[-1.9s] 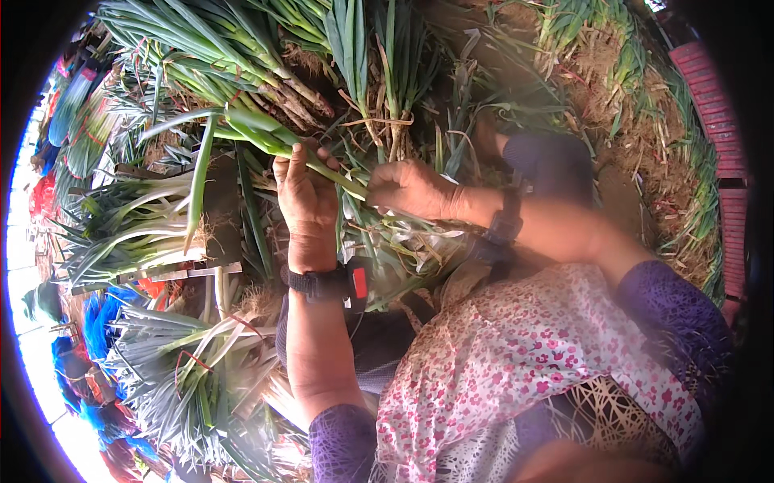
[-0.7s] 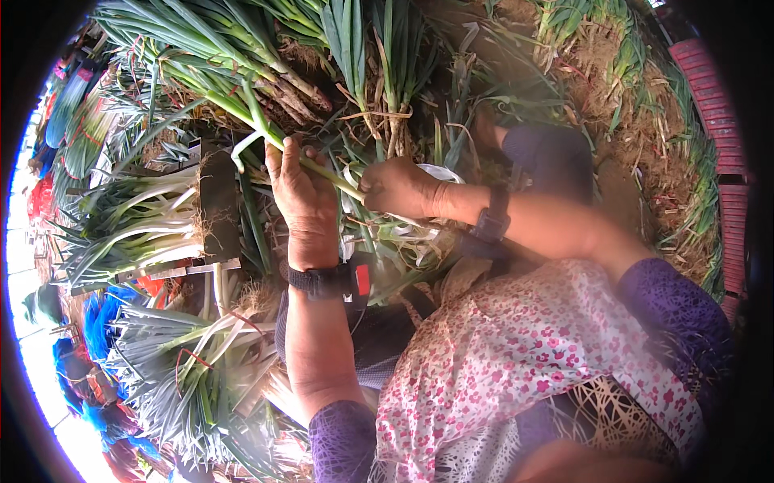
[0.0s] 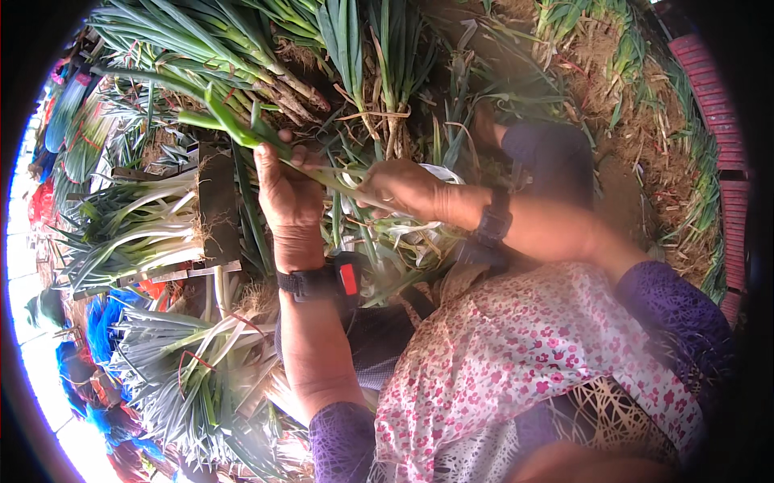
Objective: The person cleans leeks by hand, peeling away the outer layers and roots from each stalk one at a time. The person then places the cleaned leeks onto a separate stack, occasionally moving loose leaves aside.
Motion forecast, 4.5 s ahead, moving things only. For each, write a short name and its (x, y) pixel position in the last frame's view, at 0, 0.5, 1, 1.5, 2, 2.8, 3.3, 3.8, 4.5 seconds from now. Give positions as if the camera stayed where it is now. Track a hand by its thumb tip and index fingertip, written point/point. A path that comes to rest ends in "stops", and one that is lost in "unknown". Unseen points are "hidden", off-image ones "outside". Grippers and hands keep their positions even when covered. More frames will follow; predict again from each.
slender leek with bent leaves: (308, 170) (250, 195) (238, 210) (239, 425) (291, 451) (326, 419) hidden hidden hidden
left hand: (256, 148)/(263, 129) (185, 187)/(193, 176) (181, 206)/(194, 189) (214, 467)/(210, 458) (293, 482)/(286, 476) (338, 428)/(329, 426) (246, 411)/(251, 396) outside (268, 435)/(265, 436)
right hand: (368, 189)/(361, 200) (491, 214)/(480, 207) (487, 216)/(488, 209) (428, 221)/(422, 215) (404, 196)/(399, 192) (403, 192)/(399, 190) (437, 214)/(429, 198) (383, 156)/(380, 140) (411, 131)/(414, 113)

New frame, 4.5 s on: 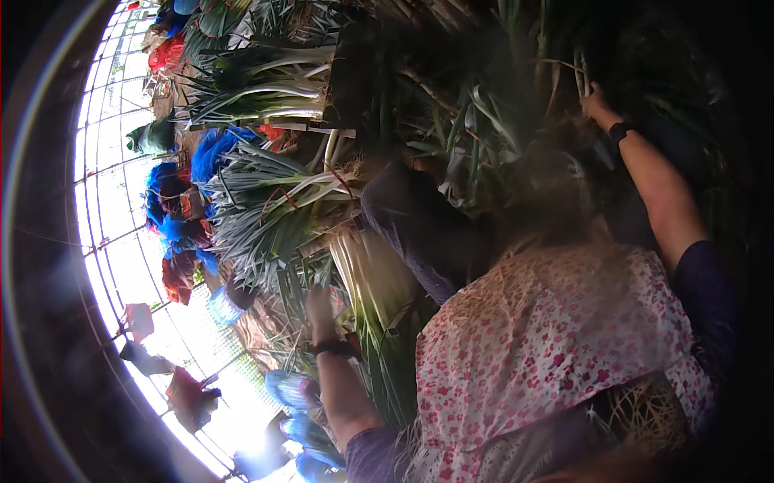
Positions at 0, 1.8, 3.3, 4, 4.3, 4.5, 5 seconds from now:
leek with long dark leaves: hidden (583, 13) (365, 65) (400, 61) (390, 69) (378, 77) (374, 82)
left hand: (325, 287)/(321, 287) (393, 37)/(399, 24) (327, 53)/(342, 47) (375, 45)/(400, 25) (349, 50)/(385, 24) (326, 58)/(361, 35) (313, 68)/(340, 57)
right hand: (581, 96)/(591, 80) (578, 68)/(575, 67) (597, 163)/(594, 144) (448, 95)/(456, 91) (473, 73)/(465, 82) (509, 123)/(512, 135) (529, 148)/(525, 120)

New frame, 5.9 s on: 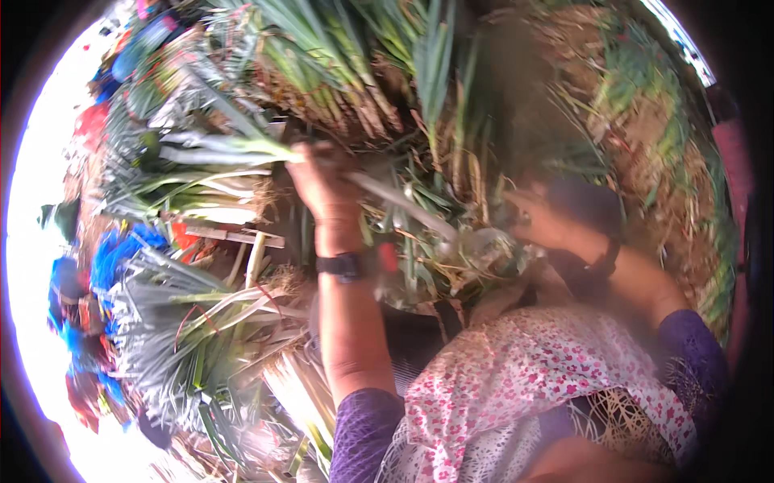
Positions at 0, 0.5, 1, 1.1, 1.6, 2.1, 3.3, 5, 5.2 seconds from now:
leek with long dark leaves: (317, 163) (192, 148) hidden hidden hidden hidden hidden hidden hidden
large leek with long curved stalk: (431, 103) (431, 103) (431, 103) (431, 103) (431, 103) (442, 123) (362, 157) (340, 157) (386, 151)
left hand: (303, 143)/(307, 138) (244, 175)/(218, 193) (300, 174)/(285, 162) (309, 157)/(301, 149) (379, 140)/(376, 137) (394, 128)/(396, 129) (361, 149)/(356, 133) (353, 151)/(331, 136) (392, 147)/(352, 128)
right hand: (516, 236)/(506, 199) (251, 168)/(242, 146) (397, 178)/(394, 174) (461, 181)/(459, 180) (445, 163)/(444, 164) (440, 165)/(433, 159) (386, 195)/(385, 179) (547, 136)/(538, 134) (407, 195)/(403, 156)

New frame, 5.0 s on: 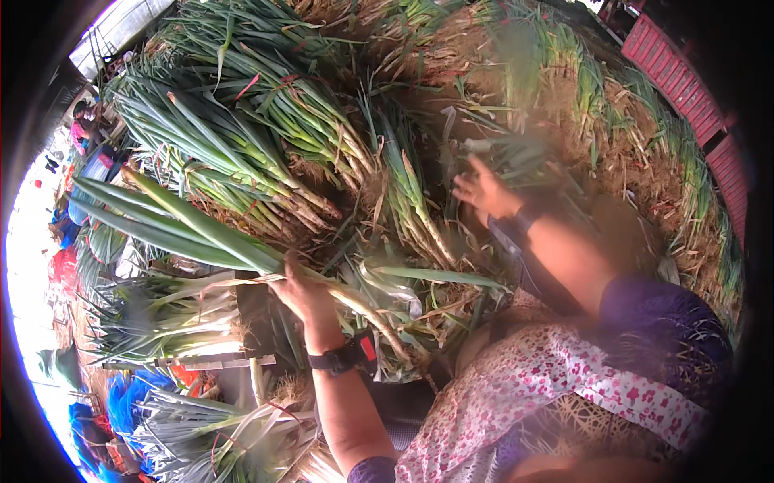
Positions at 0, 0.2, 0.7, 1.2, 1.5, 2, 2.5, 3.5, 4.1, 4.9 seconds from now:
large leek with long curved stalk: (288, 268) (323, 249) (328, 239) (265, 269) (237, 316) (235, 388) (306, 425) (246, 428) (290, 355) (264, 371)
outer leek leaf with dry sheath: hidden hidden hidden (361, 253) (489, 287) hidden hidden hidden hidden hidden
left hand: (296, 260)/(274, 253) (326, 244)/(288, 239) (318, 234)/(325, 223) (258, 258)/(260, 262) (216, 310)/(222, 311) (212, 389)/(217, 383) (297, 420)/(294, 399) (200, 428)/(220, 407) (253, 360)/(249, 334) (251, 364)/(240, 356)
right hand: (458, 166)/(451, 167) (357, 278)/(341, 246) (345, 259)/(338, 255) (408, 267)/(405, 281) (579, 266)/(579, 259) (446, 270)/(411, 241) (359, 399)/(343, 389) (489, 144)/(491, 138) (374, 356)/(358, 343) (396, 354)/(388, 352)

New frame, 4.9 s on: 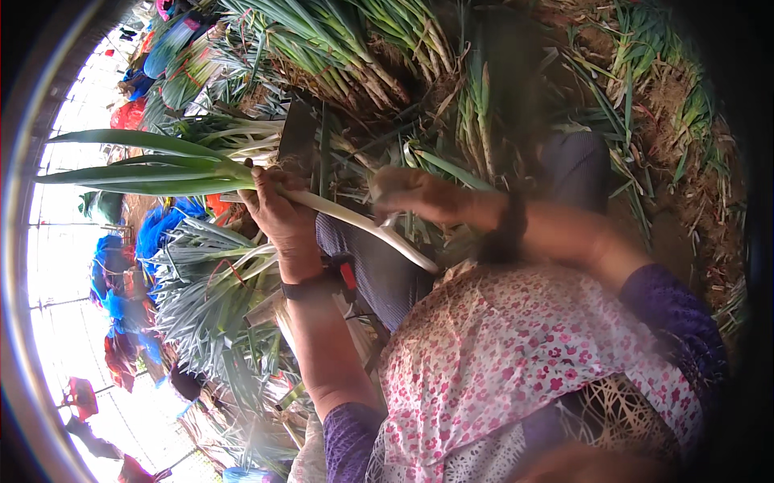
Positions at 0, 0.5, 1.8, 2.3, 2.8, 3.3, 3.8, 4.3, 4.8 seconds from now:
large leek with long curved stalk: (264, 184) (210, 239) (333, 424) (344, 410) hidden hidden hidden hidden hidden
thick leek with fanned leaves: (481, 103) (481, 103) (481, 103) (481, 103) (481, 103) (482, 87) (478, 58) (394, 71) (256, 137)
left hand: (256, 174)/(251, 167) (182, 236)/(194, 234) (328, 439)/(328, 431) (344, 407)/(339, 404) (341, 393)/(339, 395) (226, 255)/(249, 239) (415, 74)/(446, 80) (382, 74)/(382, 63) (244, 127)/(254, 126)
right hand: (383, 208)/(377, 204) (577, 148)/(571, 136) (404, 136)/(409, 145) (445, 168)/(449, 174) (478, 170)/(486, 165) (457, 168)/(464, 172) (469, 201)/(461, 169) (406, 108)/(398, 89) (530, 218)/(526, 209)

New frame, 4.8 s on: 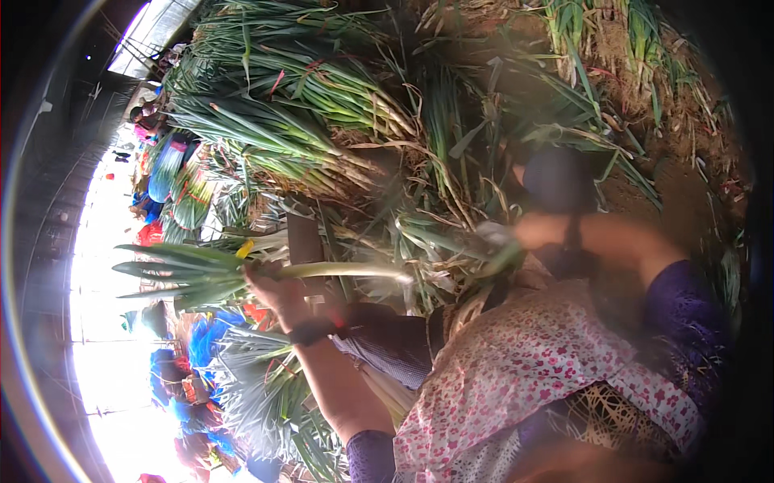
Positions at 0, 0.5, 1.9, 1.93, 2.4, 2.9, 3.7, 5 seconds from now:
thick leek with fanned leaves: (260, 273) (287, 244) (318, 223) (318, 223) (329, 212) (247, 280) (306, 230) (316, 236)
long green outer leek leaf: hidden hidden hidden hidden (375, 77) (540, 96) hidden hidden
left hand: (249, 265)/(257, 260) (250, 237)/(281, 201) (294, 225)/(318, 193) (298, 224)/(322, 193) (324, 193)/(318, 182) (223, 272)/(236, 272) (287, 230)/(304, 204) (317, 217)/(304, 210)
right hand: (523, 246)/(518, 238) (369, 276)/(361, 276) (356, 240)/(345, 211) (358, 239)/(347, 211) (368, 226)/(360, 208) (556, 100)/(561, 85) (358, 246)/(353, 239) (383, 261)/(381, 261)

